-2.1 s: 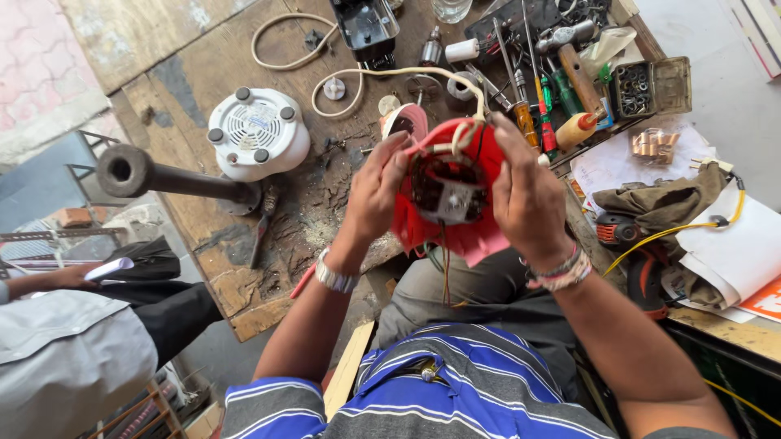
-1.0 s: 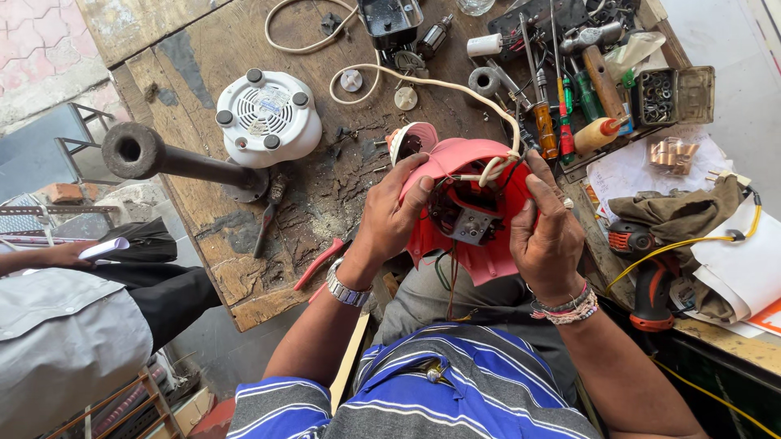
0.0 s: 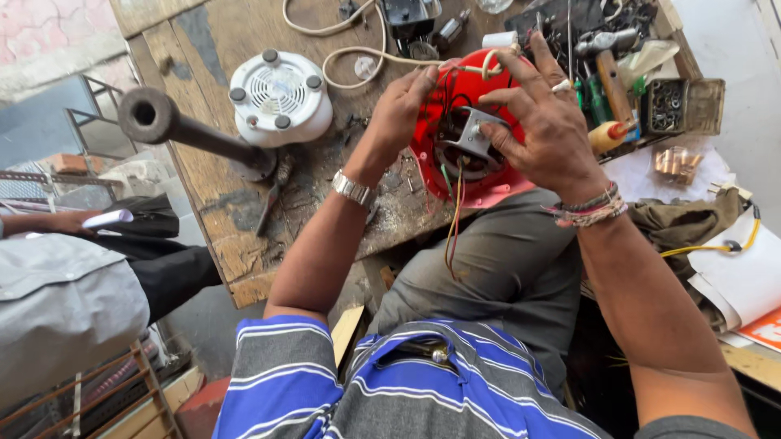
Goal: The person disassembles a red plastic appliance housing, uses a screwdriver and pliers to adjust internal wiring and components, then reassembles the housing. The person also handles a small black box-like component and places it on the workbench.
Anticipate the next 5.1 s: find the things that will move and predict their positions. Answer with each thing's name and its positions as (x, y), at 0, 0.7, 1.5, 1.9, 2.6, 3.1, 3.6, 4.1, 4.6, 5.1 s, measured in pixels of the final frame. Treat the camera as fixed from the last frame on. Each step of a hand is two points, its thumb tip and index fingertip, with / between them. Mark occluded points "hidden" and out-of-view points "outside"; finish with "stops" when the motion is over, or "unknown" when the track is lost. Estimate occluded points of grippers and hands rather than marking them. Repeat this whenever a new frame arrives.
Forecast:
red plastic appliance housing with motor: (473, 128) (499, 161) (491, 156) stops
orange-handled screwdriver: (542, 131) (542, 131) (542, 131) (542, 131) (542, 131) (542, 131) (542, 131) (557, 129) (689, 167) (580, 193)
small metal screw: hidden hidden hidden hidden hidden hidden (379, 163) (397, 151) (416, 137) (425, 141)
left hand: (430, 74)/(450, 74) (460, 105)/(478, 101) (465, 84)/(457, 106) (386, 133)/(381, 116) (402, 148)/(400, 147) (396, 149)/(397, 147) (374, 167)/(379, 150) (393, 158)/(392, 151) (416, 143)/(419, 134) (424, 147)/(426, 137)
right hand: (482, 132)/(488, 107) (501, 171)/(503, 161) (514, 137)/(514, 124) (550, 156)/(566, 139) (537, 165)/(560, 149) (537, 165)/(555, 150) (533, 149)/(549, 132) (559, 129)/(570, 119) (671, 166)/(707, 172) (577, 199)/(658, 177)

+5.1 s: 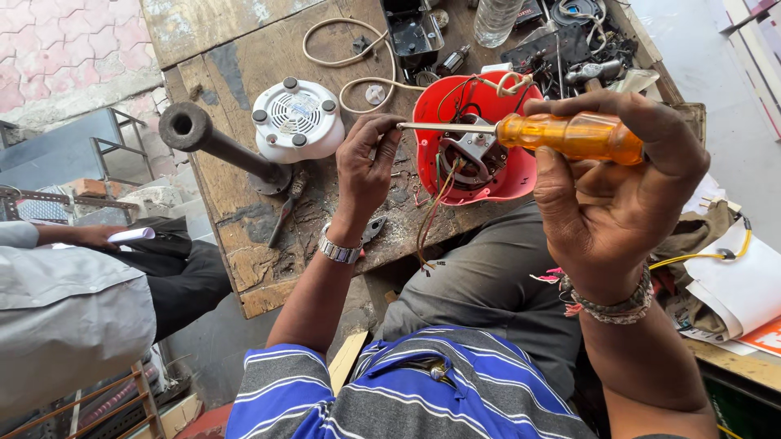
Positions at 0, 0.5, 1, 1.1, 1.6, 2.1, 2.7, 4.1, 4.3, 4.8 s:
orange-handled screwdriver: (537, 132) (526, 130) (492, 83) (479, 83) (415, 72) (447, 84) (592, 136) (555, 155) stops
small metal screw: (398, 126) (398, 125) (389, 128) (393, 133) (390, 139) (397, 144) (369, 177) hidden hidden hidden
left hand: (398, 132)/(400, 121) (398, 131)/(401, 120) (392, 136)/(396, 125) (394, 140)/(398, 129) (384, 145)/(392, 130) (389, 159)/(393, 143) (363, 178)/(366, 173) (451, 250)/(470, 208) (427, 222)/(435, 182) (373, 218)/(375, 214)
right hand: (545, 158)/(627, 113) (536, 149)/(616, 101) (505, 91)/(540, 42) (488, 94)/(516, 43) (425, 84)/(413, 13) (460, 90)/(471, 21) (591, 153)/(615, 143) (475, 252)/(466, 235) (562, 188)/(573, 183) (542, 184)/(553, 166)

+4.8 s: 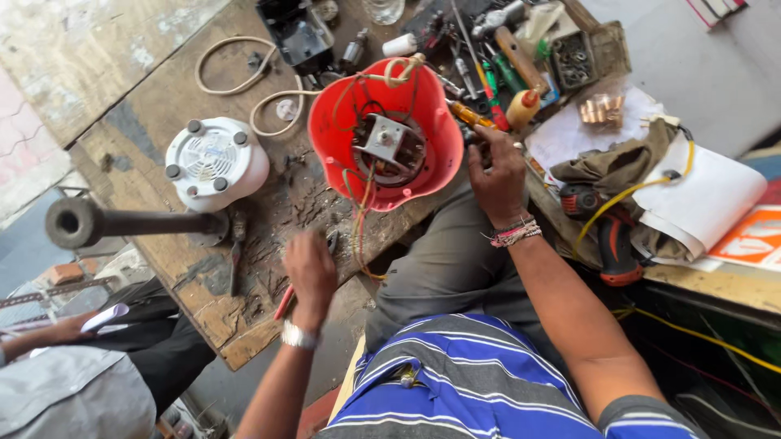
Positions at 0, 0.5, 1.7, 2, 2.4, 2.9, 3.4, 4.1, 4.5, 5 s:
red-handled pliers: (293, 290) (307, 271) (329, 257) (387, 361) (307, 336) (399, 167) (447, 71) (437, 71) (458, 94) (380, 122)
small metal screw: hidden hidden (295, 236) (193, 234) (252, 195) (343, 135) (369, 119) (357, 127) (397, 135) hidden
left hand: (322, 234)/(323, 229) (332, 271)/(332, 257) (293, 236)/(289, 226) (215, 242)/(193, 223) (360, 185)/(361, 172) (355, 143)/(347, 121) (357, 128)/(372, 116) (358, 126)/(373, 120) (387, 136)/(359, 95) (404, 156)/(345, 81)
right hand: (473, 151)/(478, 131) (468, 170)/(471, 151) (366, 277)/(357, 254) (476, 361)/(447, 343) (463, 215)/(400, 227) (526, 37)/(499, 38) outside outside (564, 27)/outside (433, 78)/(424, 35)

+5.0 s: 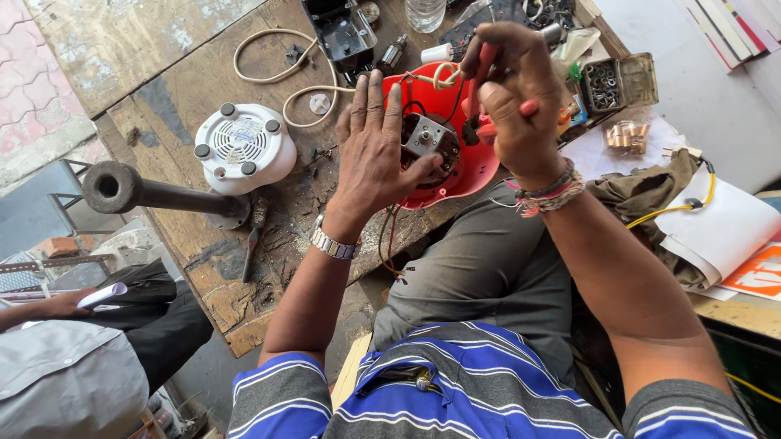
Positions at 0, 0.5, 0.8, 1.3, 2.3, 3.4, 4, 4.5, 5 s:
red-handled pliers: (486, 104) (479, 103) (476, 108) (506, 103) (538, 162) (416, 106) (368, 136) (379, 158) (378, 156)
left hand: (440, 159)/(391, 81) (435, 156)/(394, 86) (436, 156)/(395, 86) (419, 142)/(387, 80) (339, 179)/(337, 157) (359, 162)/(344, 141) (368, 167)/(376, 149) (366, 167)/(383, 144) (361, 169)/(381, 147)
right hand: (488, 84)/(488, 41) (481, 93)/(479, 46) (478, 100)/(477, 57) (515, 100)/(556, 19) (635, 171)/(662, 93) (437, 89)/(461, 14) (371, 136)/(366, 97) (381, 146)/(372, 114) (372, 158)/(369, 115)

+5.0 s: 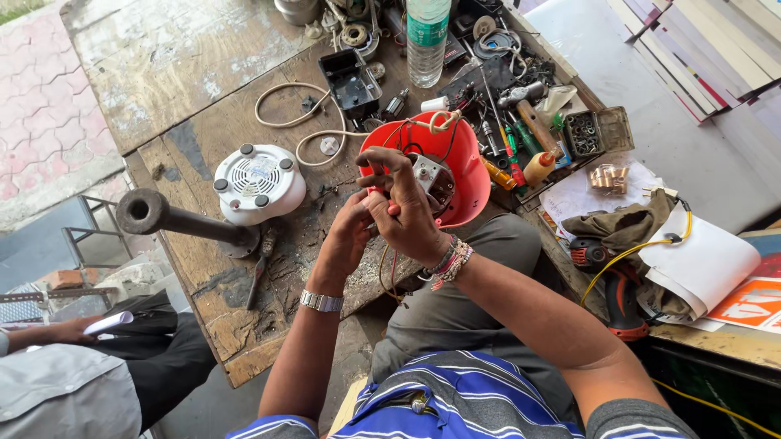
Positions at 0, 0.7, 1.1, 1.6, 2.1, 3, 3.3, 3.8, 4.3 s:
red-handled pliers: (377, 189) (404, 246) (328, 270) (337, 267) (349, 263) stops
black-handled screwdriver: (503, 199) (503, 199) (503, 199) (503, 199) (525, 175) (570, 127) (517, 156) (496, 157) (497, 155)
left hand: (363, 203)/(381, 185) (340, 265)/(318, 198) (329, 292)/(317, 268) (327, 290)/(320, 271) (321, 254)/(325, 244) (426, 187)/(419, 138) (428, 187)/(424, 159) (442, 175)/(441, 138) (446, 187)/(433, 128)
right hand: (372, 193)/(371, 155) (456, 263)/(453, 246) (412, 297)/(445, 237) (494, 188)/(496, 169) (479, 186)/(480, 175) (572, 146)/(621, 92) (495, 163)/(522, 118) (483, 164)/(491, 127) (487, 166)/(493, 133)

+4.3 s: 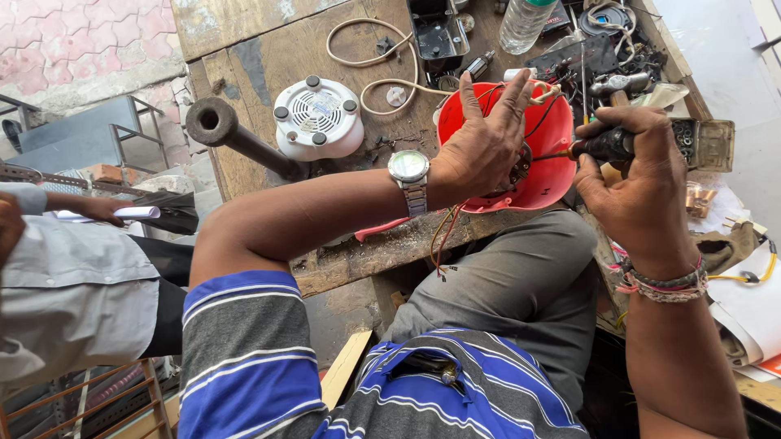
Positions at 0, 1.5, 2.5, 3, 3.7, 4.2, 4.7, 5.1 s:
black-handled screwdriver: (598, 146) (601, 140) (576, 145) (571, 144) (571, 136) (568, 126) (575, 118) (571, 128)
left hand: (516, 168)/(521, 101) (506, 173)/(509, 123) (533, 169)/(544, 154) (530, 169)/(543, 155) (500, 164)/(503, 153) stops
right hand: (581, 156)/(607, 120) (591, 157)/(614, 120) (564, 162)/(567, 120) (560, 160)/(564, 123) (558, 148)/(558, 86) (542, 145)/(564, 78) (544, 131)/(593, 64) (550, 143)/(578, 97)

